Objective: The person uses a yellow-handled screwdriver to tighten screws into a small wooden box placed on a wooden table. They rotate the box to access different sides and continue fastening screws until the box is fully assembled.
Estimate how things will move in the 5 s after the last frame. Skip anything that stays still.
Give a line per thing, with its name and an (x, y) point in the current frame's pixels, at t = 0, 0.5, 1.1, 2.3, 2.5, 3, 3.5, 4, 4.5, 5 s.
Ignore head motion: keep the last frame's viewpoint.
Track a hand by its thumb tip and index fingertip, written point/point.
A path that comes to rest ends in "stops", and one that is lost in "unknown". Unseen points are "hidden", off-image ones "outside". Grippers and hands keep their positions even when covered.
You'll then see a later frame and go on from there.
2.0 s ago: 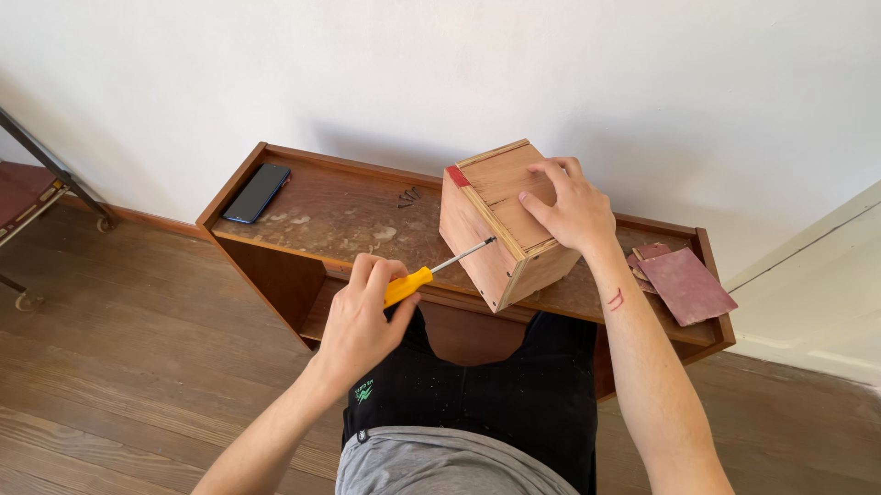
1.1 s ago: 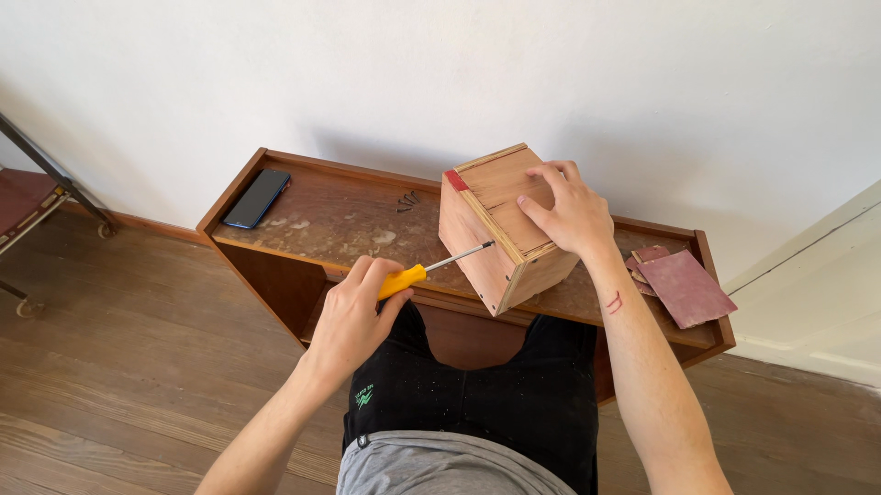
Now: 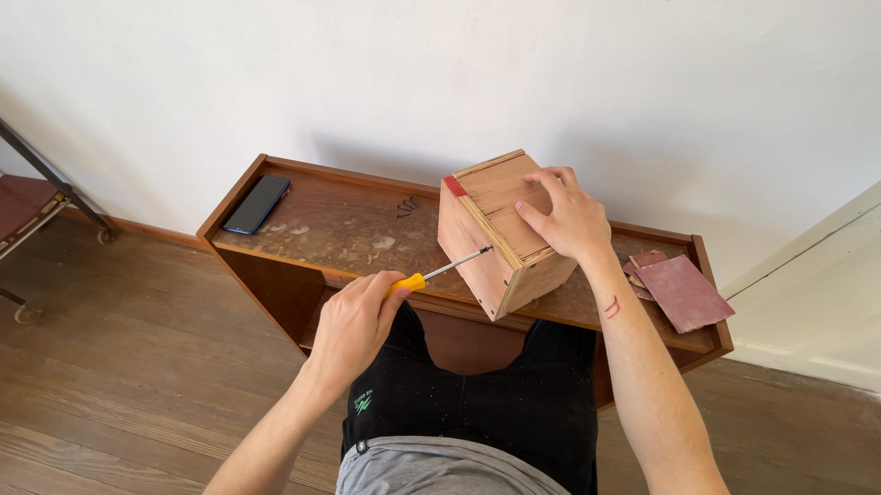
yellow-handled screwdriver: (421, 279) (423, 278) (423, 279) (417, 276) (419, 280) (417, 281) (418, 284) (421, 283) (439, 280) (442, 276)
small wooden box: (504, 232) (504, 234) (504, 233) (504, 234) (505, 234) (505, 233) (503, 233) (505, 234) (528, 238) (527, 239)
left hand: (406, 291)/(402, 285) (408, 296)/(392, 282) (404, 303)/(393, 290) (403, 288)/(397, 279) (408, 293)/(403, 284) (403, 285)/(401, 292) (408, 293)/(406, 287) (413, 300)/(413, 281) (433, 291)/(432, 277) (432, 284)/(425, 272)
right hand: (520, 208)/(528, 184) (519, 207)/(527, 184) (520, 207)/(527, 183) (519, 207)/(528, 184) (518, 207)/(527, 184) (518, 207)/(527, 183) (520, 208)/(526, 183) (522, 205)/(527, 187) (533, 203)/(549, 187) (521, 204)/(529, 178)

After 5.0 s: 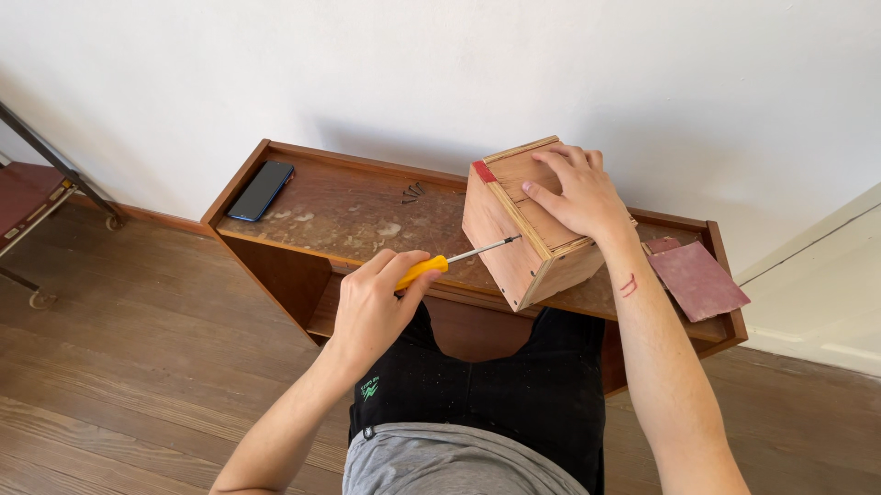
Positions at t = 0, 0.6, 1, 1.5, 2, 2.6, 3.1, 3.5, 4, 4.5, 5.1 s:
left hand: (434, 270)/(427, 257) (427, 283)/(420, 262) (426, 276)/(430, 266) (424, 285)/(421, 262) (425, 300)/(425, 265) (438, 304)/(421, 272) (423, 281)/(421, 279) (417, 282)/(427, 276) (433, 275)/(431, 270) (423, 287)/(427, 268) (422, 285)/(427, 265)
right hand: (527, 186)/(535, 160) (526, 186)/(534, 159) (527, 186)/(536, 159) (527, 186)/(537, 159) (527, 184)/(536, 159) (526, 185)/(535, 161) (527, 185)/(536, 161) (527, 185)/(536, 160) (527, 184)/(536, 159) (523, 187)/(552, 146) (531, 183)/(563, 144)

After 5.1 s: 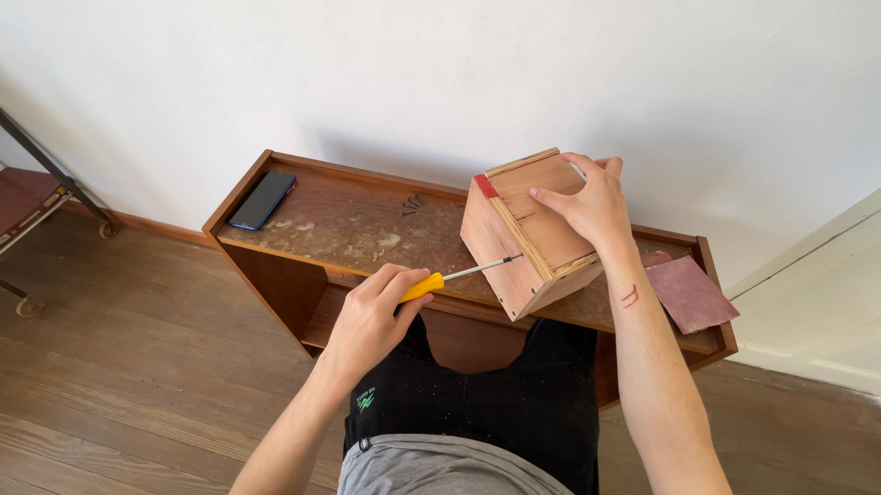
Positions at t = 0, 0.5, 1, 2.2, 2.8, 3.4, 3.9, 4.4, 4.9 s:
yellow-handled screwdriver: (440, 279) (450, 255) (456, 262) (456, 261) (455, 260) (456, 274) (415, 253) (443, 228) (431, 251)
small wooden box: (534, 232) (541, 214) stops
black screw: (516, 256) (516, 256) (516, 256) (516, 256) (516, 256) (516, 256) (516, 256) (516, 256) (515, 237)
left hand: (425, 294)/(431, 275) (438, 266)/(440, 250) (441, 280)/(439, 263) (438, 285)/(434, 263) (445, 281)/(432, 255) (439, 281)/(430, 291) (410, 259)/(397, 261) (455, 260)/(445, 245) (515, 235)/(508, 242)
right hand: (531, 197)/(562, 160) (544, 173)/(567, 153) stops

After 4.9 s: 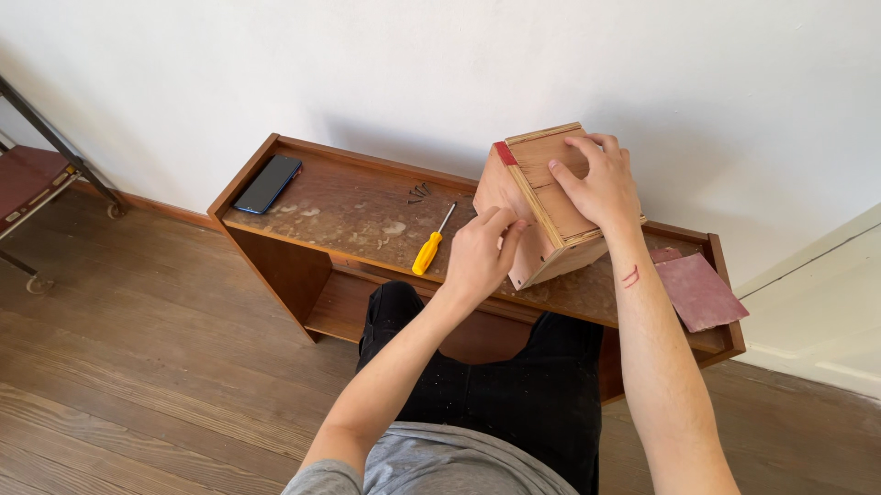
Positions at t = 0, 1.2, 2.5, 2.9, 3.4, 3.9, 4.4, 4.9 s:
yellow-handled screwdriver: (435, 239) (435, 239) (435, 239) (435, 239) (439, 236) (437, 232) (448, 209) (455, 215)
small wooden box: (549, 205) (554, 206) (554, 219) (557, 231) (552, 233) (557, 235) stops
black screw: (524, 226) (420, 208) stops
left hand: (523, 225)/(516, 233) (512, 219)/(476, 167) (496, 210)/(491, 192) (495, 209)/(498, 200) (442, 259)/(420, 241) (427, 247)/(426, 237) (436, 223)/(436, 211) (440, 233)/(441, 216)
right hand: (552, 166)/(566, 144) (630, 209)/(657, 192) (553, 146)/(572, 130) (541, 153)/(552, 150) (508, 170)/(527, 163) (520, 179)/(532, 164) (525, 172)/(530, 162) (527, 175)/(528, 160)

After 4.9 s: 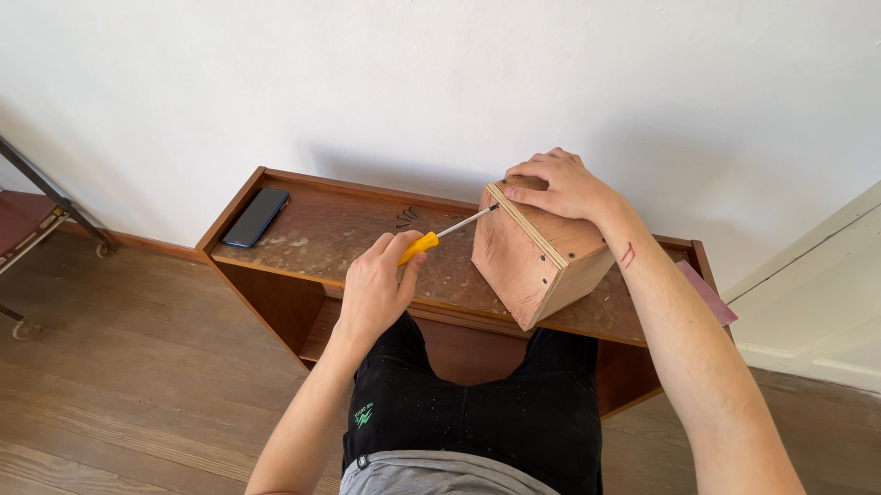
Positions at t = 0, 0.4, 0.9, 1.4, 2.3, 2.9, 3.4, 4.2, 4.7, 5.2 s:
left hand: (423, 256)/(423, 239) (422, 259)/(424, 240) (415, 244)/(418, 226) (419, 247)/(420, 230) (411, 241)/(422, 238) (413, 245)/(415, 231) (411, 244)/(411, 224) (401, 248)/(409, 230) (407, 252)/(417, 249) (417, 250)/(419, 231)

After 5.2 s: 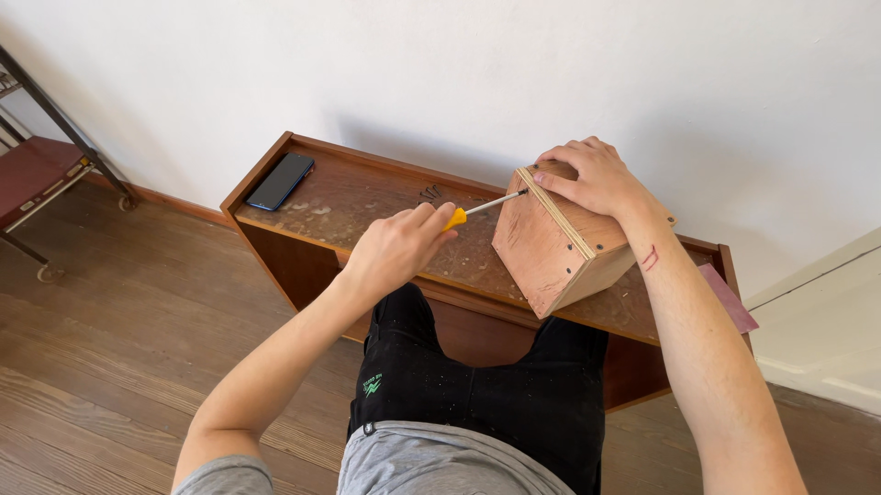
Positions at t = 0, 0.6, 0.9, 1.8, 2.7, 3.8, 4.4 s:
left hand: (444, 230)/(448, 211) (445, 227)/(447, 215) (450, 227)/(448, 225) (451, 225)/(450, 212) (430, 209)/(452, 223) (446, 236)/(450, 224) (447, 224)/(447, 221)

